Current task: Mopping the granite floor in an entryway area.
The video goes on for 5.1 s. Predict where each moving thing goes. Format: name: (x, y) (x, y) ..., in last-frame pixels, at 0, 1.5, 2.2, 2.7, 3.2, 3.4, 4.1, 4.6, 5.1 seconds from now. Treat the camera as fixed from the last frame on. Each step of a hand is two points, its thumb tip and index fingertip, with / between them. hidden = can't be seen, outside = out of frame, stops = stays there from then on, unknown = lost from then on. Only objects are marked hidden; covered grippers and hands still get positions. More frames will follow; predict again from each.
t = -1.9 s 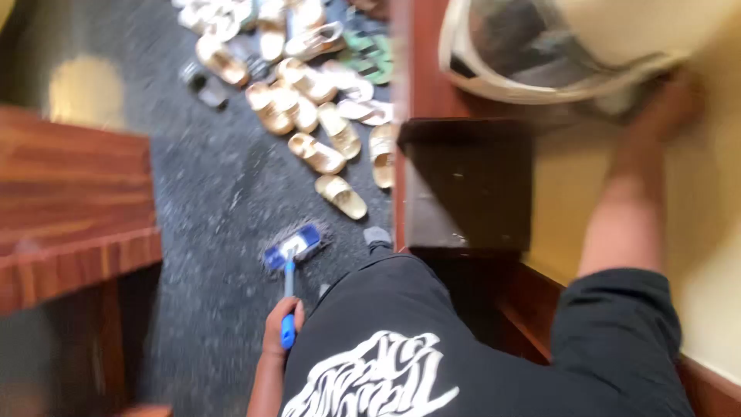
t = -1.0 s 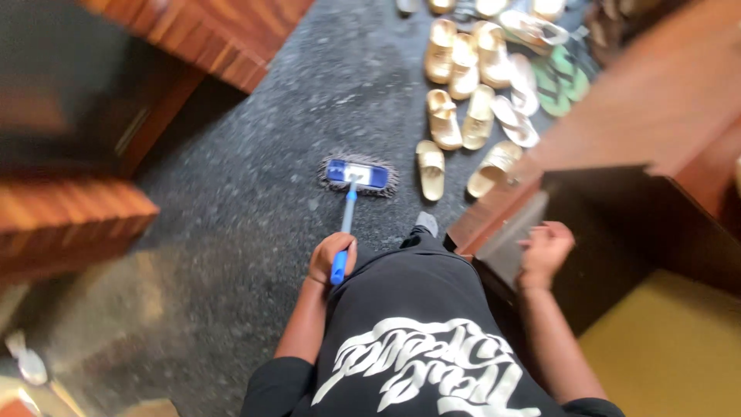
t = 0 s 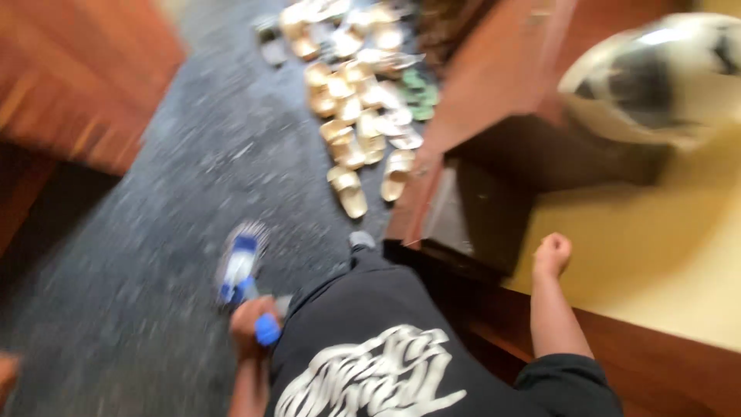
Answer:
blue flat mop with long handle: (245, 285) (302, 250) (302, 247) (298, 246) (293, 250) (288, 251) (227, 298) (218, 315) (175, 361)
left hand: (271, 329)/(271, 331) (291, 267)/(288, 266) (289, 266)/(287, 266) (288, 265)/(285, 265) (293, 272)/(291, 271) (298, 275)/(296, 273) (316, 245)/(310, 240) (283, 269)/(278, 262) (246, 276)/(242, 267)
right hand: (549, 232)/(552, 230) (608, 139)/(646, 146) (613, 149)/(650, 158) (620, 139)/(657, 151) (608, 166)/(624, 166) (578, 180)/(584, 172) (298, 298)/(279, 278) (312, 258)/(292, 250) (247, 271)/(215, 260)

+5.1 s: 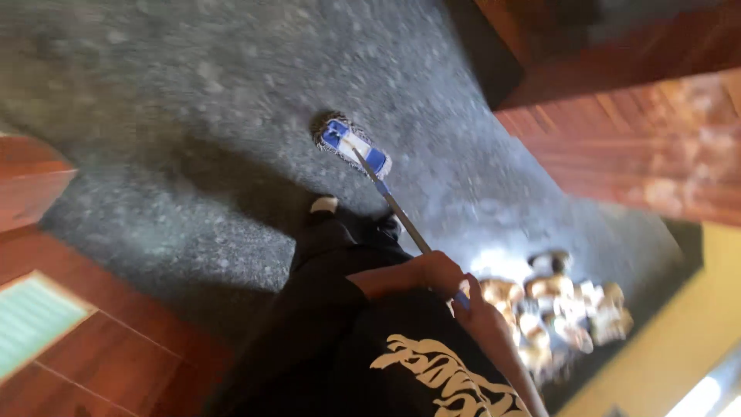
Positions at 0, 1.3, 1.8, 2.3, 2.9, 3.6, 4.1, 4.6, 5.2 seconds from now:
blue flat mop with long handle: (382, 188) (237, 36) outside outside outside outside outside outside outside
left hand: (451, 305)/(456, 298) (328, 109)/(326, 77) (290, 94)/(288, 90) outside outside outside outside outside outside
right hand: (455, 308)/(471, 277) (332, 98)/(329, 92) (313, 47)/(310, 30) outside outside outside outside outside outside

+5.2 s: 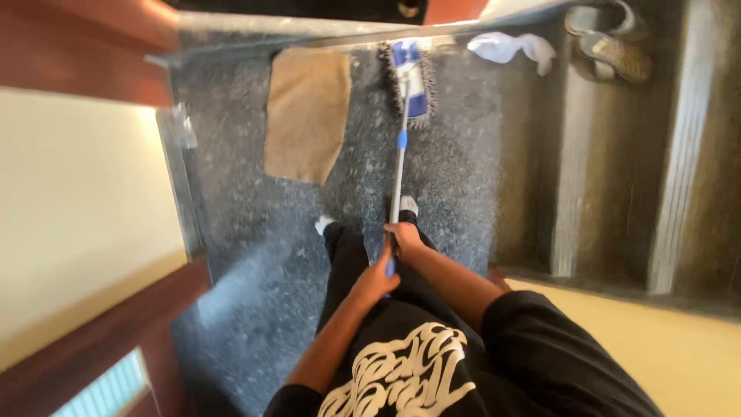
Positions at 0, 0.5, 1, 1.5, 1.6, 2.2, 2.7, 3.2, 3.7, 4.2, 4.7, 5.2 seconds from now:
blue flat mop with long handle: (403, 139) (454, 164) (427, 291) (358, 403) (358, 416) outside outside outside outside outside outside outside
left hand: (394, 274)/(386, 238) (420, 289)/(421, 264) (336, 320)/(349, 308) (278, 251)/(288, 237) (297, 276)/(307, 266) outside outside outside outside outside outside outside
right hand: (384, 223)/(386, 227) (416, 223)/(412, 232) (370, 321)/(364, 321) outside outside outside outside outside outside outside outside outside

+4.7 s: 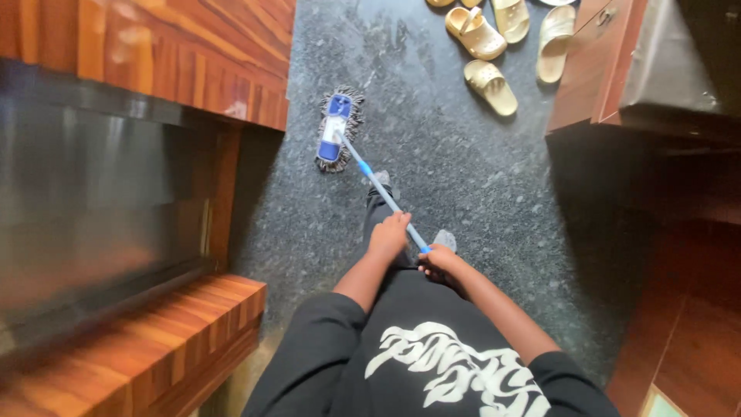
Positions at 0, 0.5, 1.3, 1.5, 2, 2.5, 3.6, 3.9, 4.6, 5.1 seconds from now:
blue flat mop with long handle: (365, 168) (347, 136) (450, 231) (497, 251) (577, 384) (550, 382) outside outside outside outside
left hand: (406, 236)/(411, 221) (391, 218)/(391, 199) (420, 301)/(427, 305) (437, 312)/(448, 320) (496, 396)/(495, 407) (501, 367)/(487, 373) (593, 319)/(602, 317) (596, 254)/(604, 254) (569, 390)/(573, 395) outside
right hand: (421, 258)/(422, 261) (389, 219)/(397, 221) (422, 328)/(411, 330) (427, 337)/(424, 331) (448, 379)/(446, 366) (431, 329)/(427, 320) (574, 413)/(567, 405) (524, 390)/(516, 379) (463, 384)/(459, 379) (418, 405)/(418, 404)

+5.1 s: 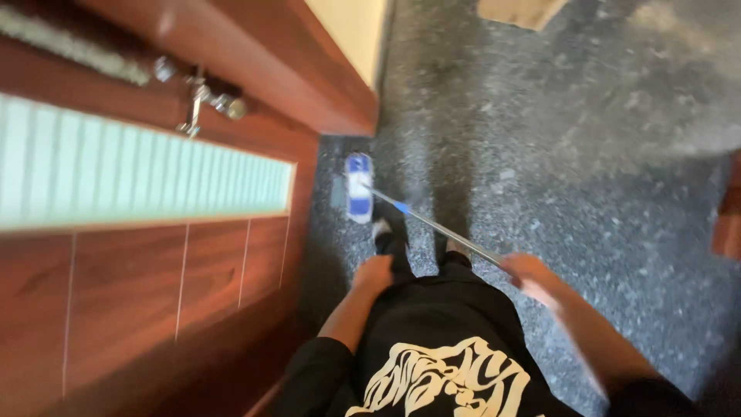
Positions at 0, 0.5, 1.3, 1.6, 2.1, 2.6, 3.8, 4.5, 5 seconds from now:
blue flat mop with long handle: (402, 207) (485, 207) (475, 197) (491, 239) (614, 135) (578, 101) outside outside outside
left hand: (389, 272)/(388, 266) (392, 247)/(394, 238) (398, 211)/(401, 205) (389, 206)/(395, 196) (436, 162)/(440, 152) (485, 133)/(489, 135) outside outside outside
right hand: (505, 267)/(504, 267) (507, 332)/(498, 337) (464, 322)/(452, 337) (431, 353)/(418, 358) (558, 201)/(551, 206) (459, 140)/(451, 146) (554, 126)/(546, 130) (676, 203)/(670, 209) (671, 129)/(663, 136)

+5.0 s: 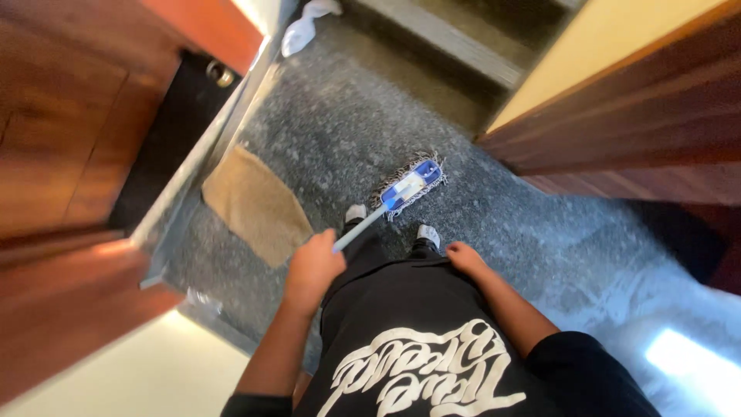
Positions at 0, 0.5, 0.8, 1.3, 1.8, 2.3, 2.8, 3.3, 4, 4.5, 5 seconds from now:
blue flat mop with long handle: (390, 204) (369, 169) (379, 188) (519, 297) outside outside outside outside outside outside outside
left hand: (339, 249)/(335, 243) (298, 206)/(303, 202) (297, 240)/(295, 240) (412, 296)/(422, 289) (484, 371)/(507, 375) (514, 396)/(537, 411) (594, 397)/(613, 409) (657, 396)/(660, 397) (646, 412)/outside outside outside
right hand: (447, 252)/(448, 249) (308, 212)/(307, 201) (310, 241)/(313, 235) (422, 290)/(425, 281) (486, 367)/(499, 361) (508, 355)/(517, 351) (568, 363)/(576, 363) (618, 363)/(616, 364) (615, 382)/(616, 380) outside outside

